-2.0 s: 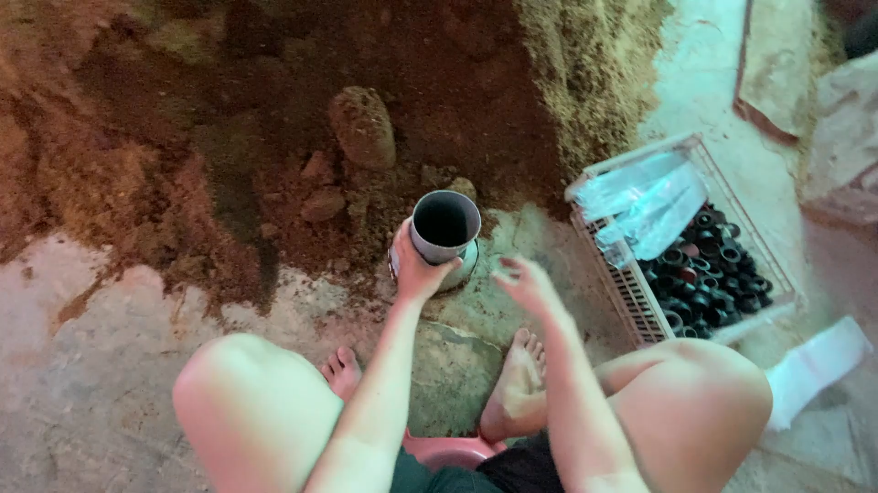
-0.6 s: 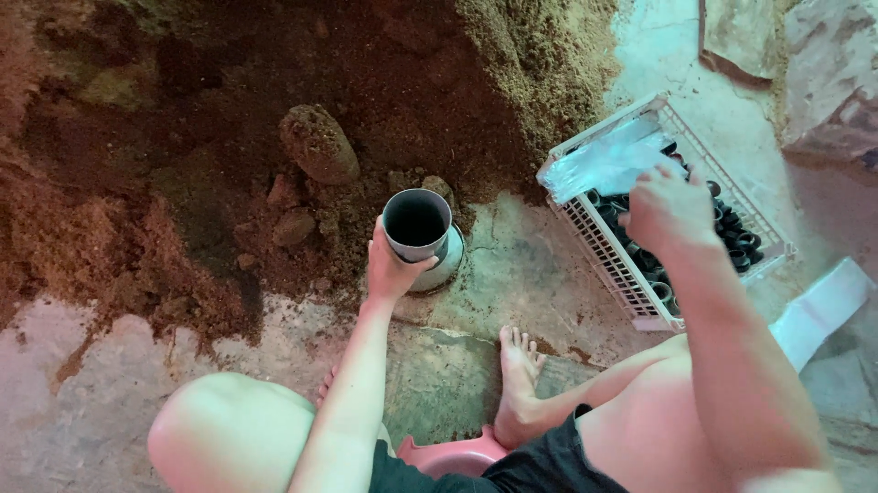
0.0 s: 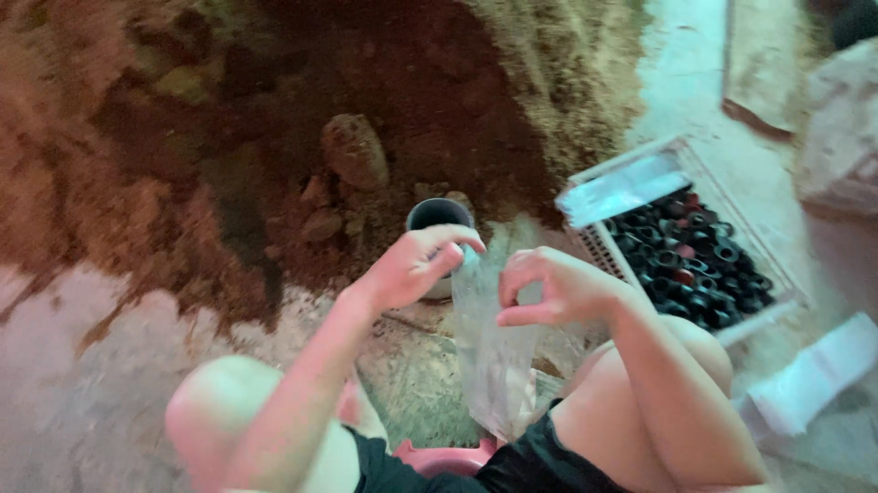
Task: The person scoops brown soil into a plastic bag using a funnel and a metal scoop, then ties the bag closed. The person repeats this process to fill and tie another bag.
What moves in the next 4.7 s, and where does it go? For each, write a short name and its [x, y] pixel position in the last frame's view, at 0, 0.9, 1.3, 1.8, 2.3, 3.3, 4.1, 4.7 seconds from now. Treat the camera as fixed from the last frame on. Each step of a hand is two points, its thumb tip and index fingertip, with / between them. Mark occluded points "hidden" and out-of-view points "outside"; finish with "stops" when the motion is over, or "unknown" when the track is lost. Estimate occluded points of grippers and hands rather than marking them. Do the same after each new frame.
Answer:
gray funnel with black taped neck: [439, 230] [439, 230] [439, 230] [439, 231] [438, 240] [445, 273] stops
clear plastic bag: [491, 342] [469, 353] [443, 341] [451, 319] [453, 309] [476, 348] [462, 352] [460, 353]
left hand: [462, 245]/[487, 241] [425, 231]/[432, 243] [408, 220]/[418, 231] [401, 232]/[408, 220] [401, 244]/[410, 227] [412, 278]/[421, 263] [411, 265]/[431, 250] [417, 263]/[429, 249]
right hand: [493, 321]/[509, 320] [475, 239]/[473, 247] [468, 232]/[468, 238] [478, 218]/[473, 217] [477, 228]/[461, 221] [480, 245]/[465, 241] [469, 252]/[452, 249] [472, 250]/[459, 247]

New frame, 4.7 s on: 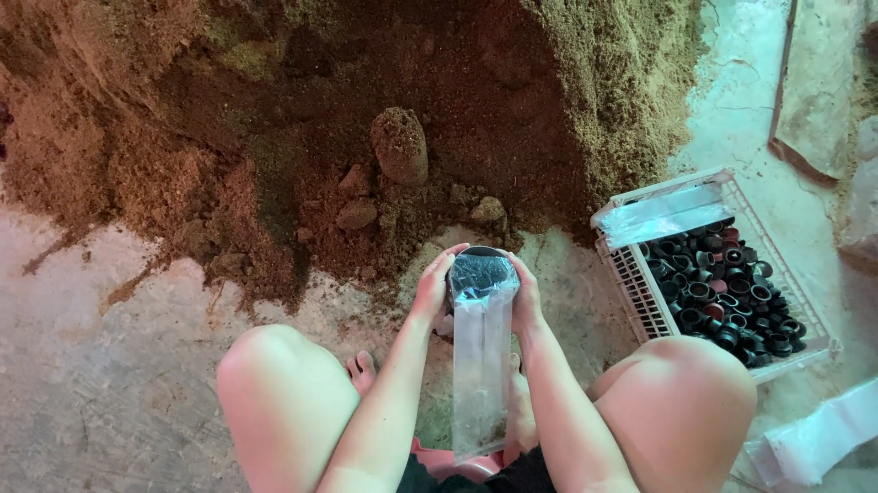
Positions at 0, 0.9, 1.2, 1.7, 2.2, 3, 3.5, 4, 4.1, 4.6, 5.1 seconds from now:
gray funnel with black taped neck: [479, 278] [480, 280] [479, 279] [479, 279] [474, 277] [468, 269] [449, 208] [394, 139] [393, 137] [432, 232] [424, 294]
clear plastic bag: [481, 353] [484, 361] [483, 362] [491, 363] [490, 360] [488, 352] [467, 357] [430, 269] [430, 254] [450, 347] [444, 392]
left hand: [451, 258]/[464, 246] [455, 251]/[465, 247] [454, 246]/[468, 248] [457, 249]/[469, 243] [439, 253]/[467, 247] [438, 248]/[458, 240] [435, 245]/[423, 211] [399, 193]/[373, 177] [398, 190]/[373, 174] [462, 281]/[420, 266] [449, 341]/[402, 321]
right hand: [507, 252]/[493, 247] [496, 253]/[491, 255] [515, 240]/[493, 258] [492, 249]/[485, 257] [499, 251]/[483, 254] [486, 230]/[470, 234] [482, 242]/[481, 210] [403, 195]/[419, 157] [399, 192]/[416, 153] [434, 298]/[465, 247] [421, 370]/[453, 299]

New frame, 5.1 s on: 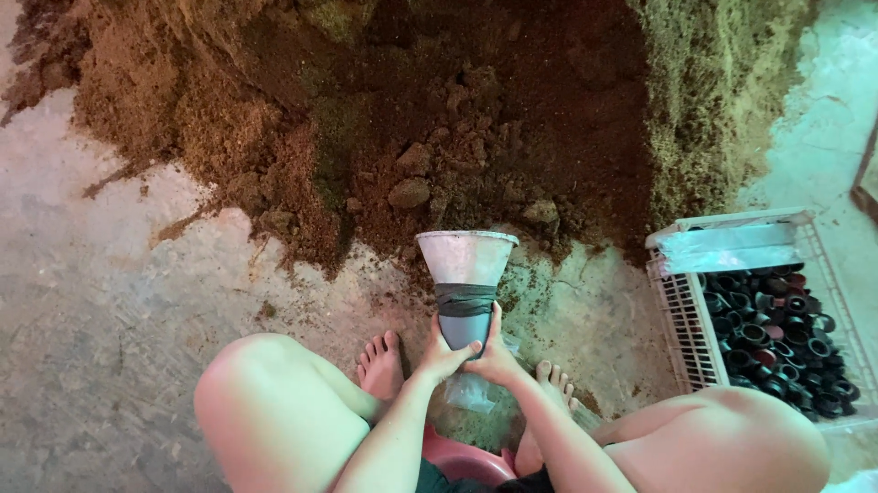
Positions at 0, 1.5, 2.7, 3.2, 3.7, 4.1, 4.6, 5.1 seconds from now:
gray funnel with black taped neck: [466, 288] [461, 185] [492, 139] [537, 142] [550, 162] [522, 152] [543, 161] [532, 157]
clear plastic bag: [471, 389] [487, 271] [478, 236] [489, 276] [488, 289] [531, 297] [509, 283] [501, 298]
left hand: [485, 340]/[437, 310] [483, 213]/[447, 217] [502, 197]/[452, 153] [517, 257]/[479, 156] [530, 270]/[500, 180] [541, 270]/[502, 186] [540, 276]/[507, 180] [521, 258]/[486, 175]
right hand: [452, 364]/[495, 298] [455, 246]/[484, 211] [467, 225]/[499, 161] [492, 240]/[551, 164] [506, 257]/[558, 174] [516, 261]/[566, 167] [511, 253]/[567, 173] [499, 245]/[550, 176]

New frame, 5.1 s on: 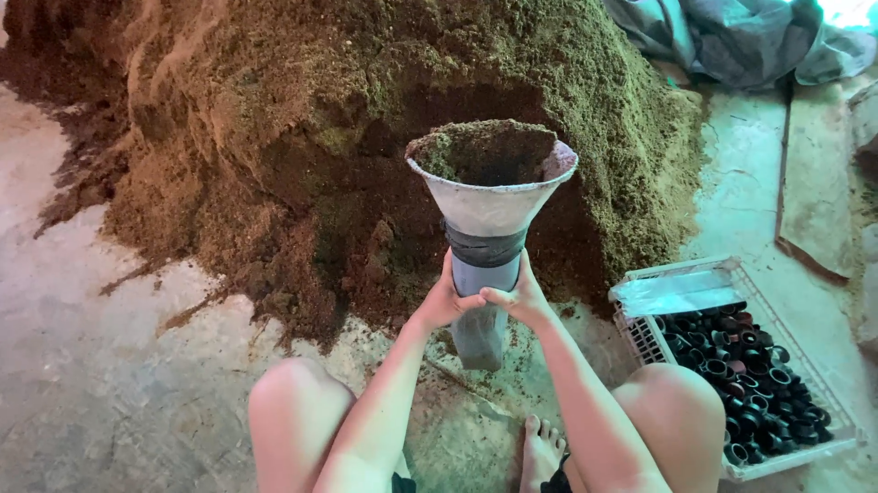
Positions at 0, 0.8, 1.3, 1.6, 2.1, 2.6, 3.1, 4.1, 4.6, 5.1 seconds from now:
gray funnel with black taped neck: [488, 219] [488, 218] [489, 217] [492, 221] [509, 225] [505, 232] [500, 226] [490, 218] [497, 213] [485, 242]
clear plastic bag: [479, 337] [469, 340] [475, 333] [480, 342] [472, 333] [465, 334] [471, 329] [466, 334] [462, 336] [463, 375]
left hand: [490, 299]/[455, 236] [499, 310]/[457, 232] [500, 306]/[460, 233] [503, 309]/[468, 240] [502, 311]/[468, 240] [501, 313]/[465, 243] [504, 306]/[464, 236] [503, 299]/[460, 232] [495, 305]/[455, 232] [496, 322]/[463, 282]
right hand: [471, 290]/[506, 234] [472, 287]/[508, 234] [589, 216]/[528, 208] [608, 179]/[530, 171] [630, 180]/[570, 159] [634, 180]/[574, 166] [614, 166]/[541, 157] [592, 212]/[553, 213] [486, 317]/[497, 244] [485, 311]/[492, 297]

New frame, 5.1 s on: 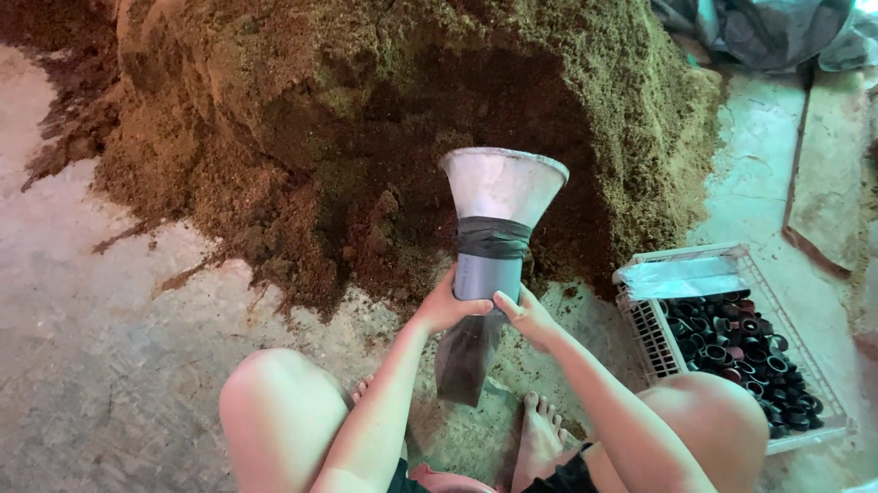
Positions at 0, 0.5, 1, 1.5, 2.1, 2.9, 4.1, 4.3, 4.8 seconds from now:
gray funnel with black taped neck: [497, 222] [491, 277] [476, 249] [480, 218] [499, 182] [545, 155] [503, 175] [503, 175] [505, 193]
clear plastic bag: [466, 356] [468, 407] [460, 370] [470, 323] [476, 285] hidden hidden hidden [476, 322]
left hand: [505, 305]/[470, 261] [504, 338]/[468, 325] [497, 291]/[455, 276] [491, 258]/[455, 239] [499, 246]/[463, 198] [523, 271]/[481, 168] [453, 211]/[471, 207] [481, 234]/[463, 198] [517, 282]/[467, 212]
right hand: [491, 292]/[498, 278] [492, 320]/[497, 337] [481, 288]/[493, 287] [476, 266]/[486, 259] [484, 242]/[502, 212] [500, 260]/[538, 178] [496, 262]/[515, 202] [491, 265]/[517, 198] [491, 264]/[514, 219]

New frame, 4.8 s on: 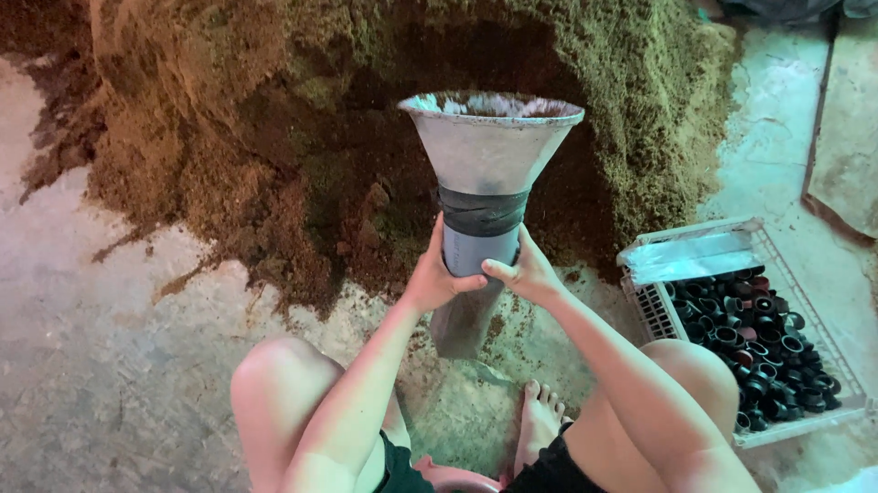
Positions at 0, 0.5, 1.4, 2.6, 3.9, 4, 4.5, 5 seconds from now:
gray funnel with black taped neck: [486, 185] [487, 253] [463, 204] [466, 181] [485, 143] [497, 134] [564, 134] [562, 195]
clear plastic bag: [462, 323] [470, 394] [467, 316] hidden [454, 271] [454, 266] [455, 236] [457, 237]
left hand: [500, 283]/[447, 207] [502, 315]/[461, 285] [479, 248]/[440, 230] [482, 268]/[440, 208] [469, 258]/[422, 203] [467, 255]/[421, 202] [465, 240]/[419, 198] [466, 240]/[420, 198]
right hand: [475, 262]/[500, 211] [483, 293]/[496, 302] [468, 254]/[486, 231] [475, 265]/[495, 200] [450, 230]/[484, 175] [458, 217]/[490, 171] [544, 187]/[574, 176] [581, 212]/[603, 222]

